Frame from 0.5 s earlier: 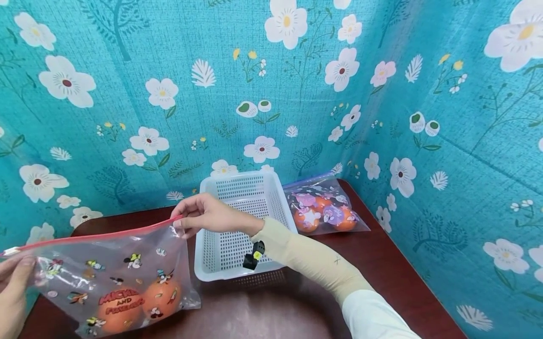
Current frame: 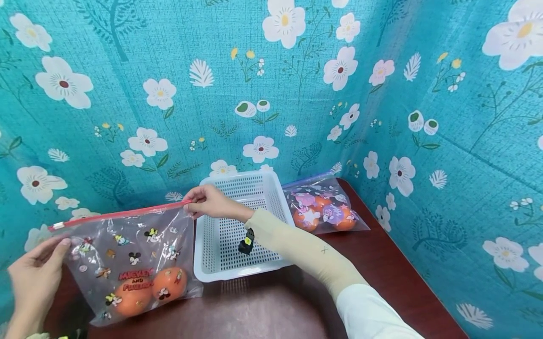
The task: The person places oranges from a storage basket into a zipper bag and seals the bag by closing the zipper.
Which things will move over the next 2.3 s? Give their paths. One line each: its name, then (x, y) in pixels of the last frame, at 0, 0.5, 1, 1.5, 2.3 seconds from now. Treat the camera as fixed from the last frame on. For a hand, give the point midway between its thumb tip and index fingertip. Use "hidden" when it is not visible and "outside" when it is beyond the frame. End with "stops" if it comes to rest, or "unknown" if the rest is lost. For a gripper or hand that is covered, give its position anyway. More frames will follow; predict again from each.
clear Mickey zipper bag with oranges: (132, 264) (138, 252) (141, 249) (141, 244) (147, 233)
left hand: (66, 238) (89, 245) (97, 244) (91, 240) (101, 230)
right hand: (187, 208) (190, 194) (192, 207) (192, 205) (196, 194)

